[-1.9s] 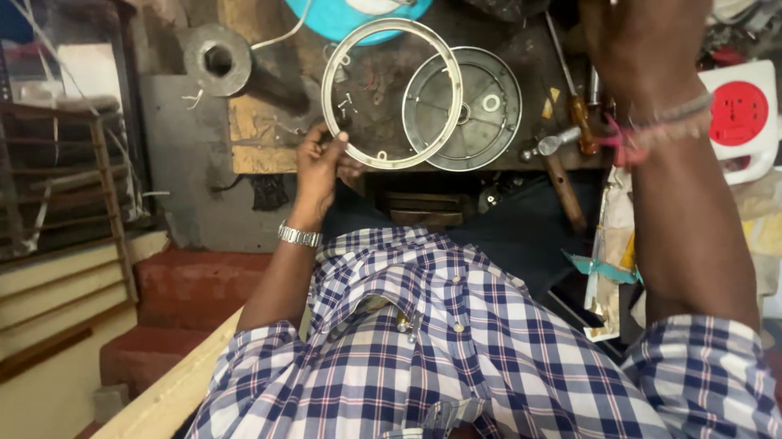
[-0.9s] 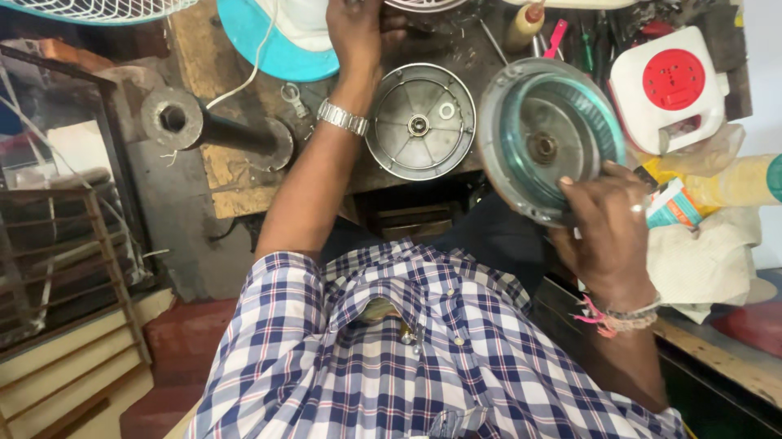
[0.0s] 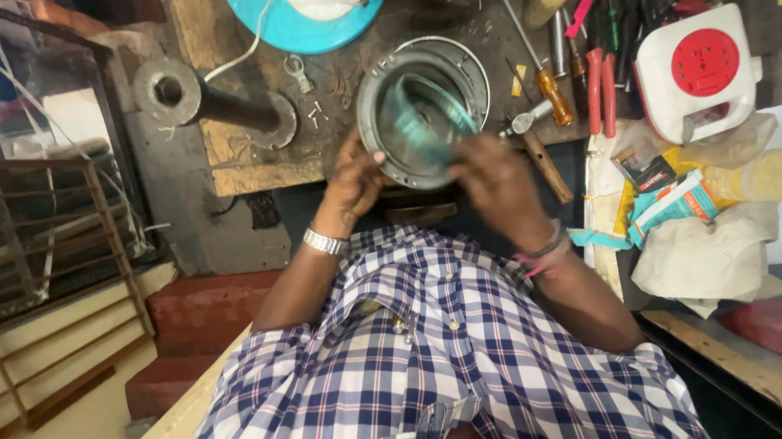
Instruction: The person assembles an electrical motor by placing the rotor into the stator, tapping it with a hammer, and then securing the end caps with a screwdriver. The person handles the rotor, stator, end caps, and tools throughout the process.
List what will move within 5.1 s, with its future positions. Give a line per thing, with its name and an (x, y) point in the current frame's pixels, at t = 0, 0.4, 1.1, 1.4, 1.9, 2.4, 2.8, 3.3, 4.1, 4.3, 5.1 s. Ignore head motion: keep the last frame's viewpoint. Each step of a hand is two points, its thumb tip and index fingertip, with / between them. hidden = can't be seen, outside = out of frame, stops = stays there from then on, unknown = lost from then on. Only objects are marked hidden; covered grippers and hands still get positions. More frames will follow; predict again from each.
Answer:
tan motor end cover: (418, 119) (300, 106) (310, 111) (349, 87) (427, 103) (423, 96) (424, 98) (436, 61) (425, 98) stops
teal rotor ring: (430, 118) (459, 72) (425, 96) stops
left hand: (378, 155)/(380, 122) (271, 148)/(271, 114) (274, 155)/(277, 115) (369, 172)/(325, 94) (419, 150)/(450, 131) (409, 147)/(402, 97) (376, 114)/(363, 91) (372, 56)/(372, 30) (381, 130)/(365, 100) stops
right hand: (452, 171)/(453, 146) (455, 137)/(454, 119) (434, 154)/(422, 140) (455, 127)/(462, 97) (504, 144)/(530, 112) (505, 146)/(515, 122) (481, 140)/(488, 110) (504, 105)/(500, 84) (485, 113)/(485, 87) (487, 108)/(483, 84) (482, 104)/(484, 75)

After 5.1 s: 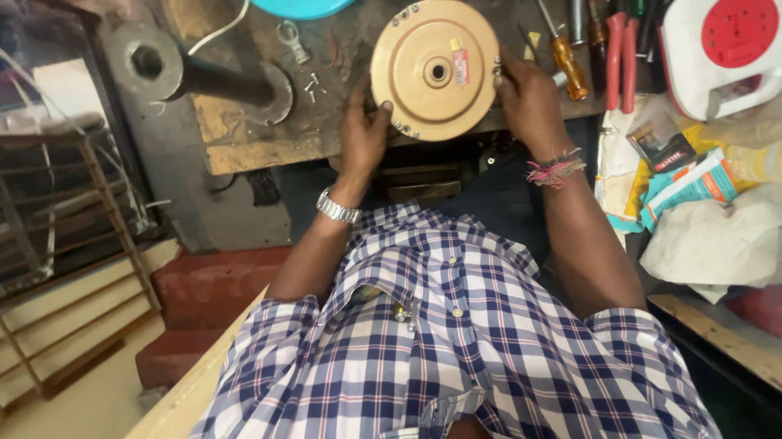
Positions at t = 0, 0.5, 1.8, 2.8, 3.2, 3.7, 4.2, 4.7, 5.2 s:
tan motor end cover: (436, 71) (440, 76) (559, 84) stops
bunch of small screws: (313, 87) (313, 87) (313, 87) (313, 87) (313, 76) (314, 64) (310, 71) (307, 78) (327, 80)
left hand: (389, 106)/(368, 77) (390, 105)/(374, 78) (451, 64)/(455, 45) (394, 55)/(406, 30) (313, 82)/(311, 50) (337, 63)/(338, 57) (316, 43)/(304, 45) (312, 88)/(318, 82) (329, 97)/(339, 81)
right hand: (498, 81)/(502, 48) (495, 81)/(503, 51) (616, 118)/(619, 107) (621, 120)/(618, 106) (610, 120)/(626, 103) (607, 118)/(624, 99) stops

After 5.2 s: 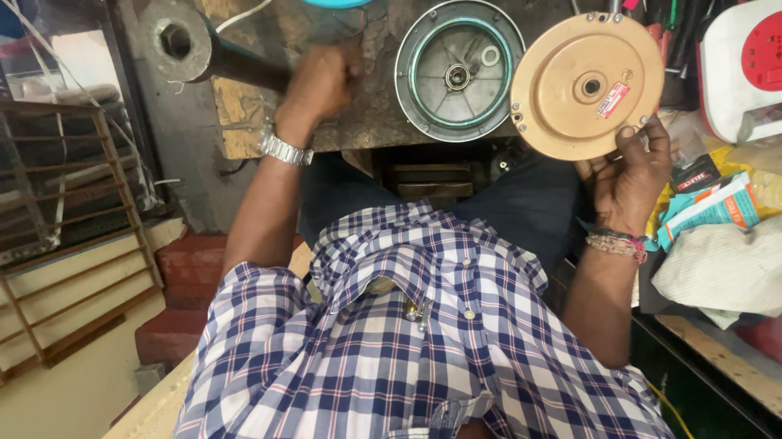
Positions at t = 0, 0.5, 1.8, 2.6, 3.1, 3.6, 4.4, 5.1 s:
tan motor end cover: (588, 87) (584, 83) (580, 81) (581, 79) (592, 82) (496, 89) (463, 47) (459, 32)
bunch of small screws: (347, 63) (450, 93) (450, 93) (450, 93) hidden hidden hidden hidden
left hand: (346, 82)/(358, 66) (422, 92)/(444, 60) (351, 63)/(355, 51) (390, 99)/(389, 90) (450, 89)/(445, 81) (421, 101)/(420, 81) (404, 84)/(397, 73) (403, 84)/(393, 70)
right hand: (624, 127)/(644, 111) (626, 126)/(646, 107) (623, 121)/(643, 104) (622, 121)/(640, 105) (628, 125)/(651, 103) (544, 119)/(554, 92) (519, 66)/(534, 35) (517, 67)/(532, 32)

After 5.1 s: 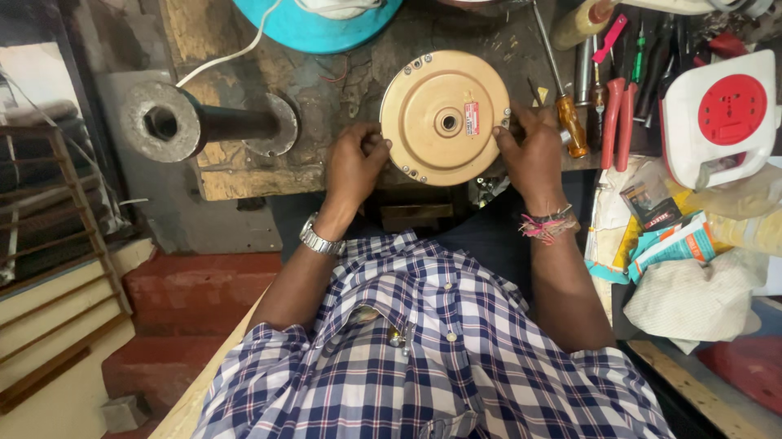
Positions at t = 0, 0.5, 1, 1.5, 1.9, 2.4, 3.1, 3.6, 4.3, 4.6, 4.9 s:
tan motor end cover: (445, 118) (440, 115) (438, 119) (442, 149) (442, 149) (442, 149) (442, 149) (450, 150) (454, 150) (448, 141) (444, 133)
amber-handled screwdriver: (562, 98) (562, 98) (562, 98) (562, 98) (562, 98) (562, 98) (562, 98) (562, 98) (562, 98) (570, 104) (604, 114)
left hand: (387, 142)/(378, 128) (386, 142)/(376, 125) (389, 142)/(375, 105) (348, 126)/(339, 105) (347, 165)/(345, 154) (402, 183)/(397, 172) (406, 190)/(411, 181) (404, 188)/(403, 177) (421, 198)/(430, 189) (389, 149)/(366, 125) (395, 151)/(393, 144)
right hand: (497, 131)/(511, 101) (493, 134)/(507, 100) (489, 138)/(507, 109) (512, 137)/(530, 113) (477, 216)/(479, 204) (466, 226)/(467, 217) (464, 227)/(465, 217) (464, 226)/(465, 216) (568, 169)/(582, 140) (588, 160)/(603, 135) (650, 162)/(682, 150)

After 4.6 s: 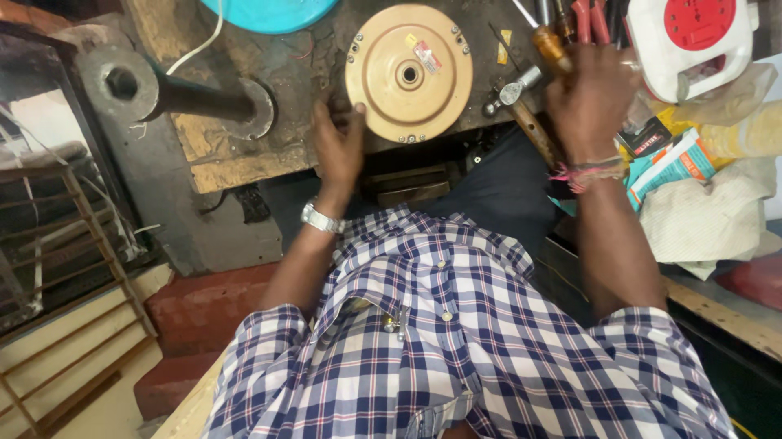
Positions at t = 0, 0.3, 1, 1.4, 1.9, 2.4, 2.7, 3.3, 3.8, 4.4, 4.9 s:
amber-handled screwdriver: (541, 34) (566, 20) (569, 65) (544, 86) (527, 74) (523, 67) (522, 59) (522, 65) (516, 75) (561, 42) (547, 38)
left hand: (364, 107)/(338, 88) (373, 112)/(371, 108) (369, 98)/(360, 82) (369, 99)/(363, 80) (371, 100)/(364, 80) (375, 101)/(352, 68) stops
right hand: (565, 81)/(574, 50) (608, 42)/(633, 15) (561, 76)/(649, 28) (544, 88)/(622, 48) (520, 75)/(555, 23) (514, 68)/(535, 12) (523, 60)/(548, 3) (527, 78)/(549, 21) (515, 75)/(542, 35) (571, 70)/(601, 58) outside

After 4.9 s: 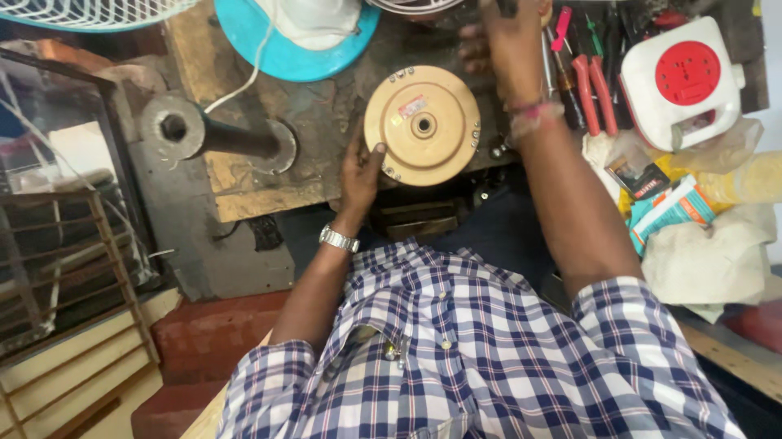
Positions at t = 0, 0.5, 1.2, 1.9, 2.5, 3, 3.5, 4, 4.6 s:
cream trim ring: (415, 4) (419, 58) (424, 128) (419, 122) (433, 122) (516, 114) (714, 69) stops
tan motor end cover: (423, 126) (420, 126) (424, 129) (419, 123) (434, 122) (517, 116) (714, 69) stops
silver ribbed motor housing: hidden hidden hidden hidden (433, 124) (515, 118) (710, 77) stops
glossy maroon dome cover: (415, 2) (415, 2) (415, 2) (415, 2) (415, 2) (415, 2) (415, 2) (415, 2) outside
left hand: (383, 143)/(362, 115) (374, 142)/(359, 121) (373, 146)/(371, 128) (367, 141)/(370, 128) (389, 149)/(389, 128) (445, 138)/(446, 112) (640, 76)/(636, 63) (649, 73)/(634, 66) outside

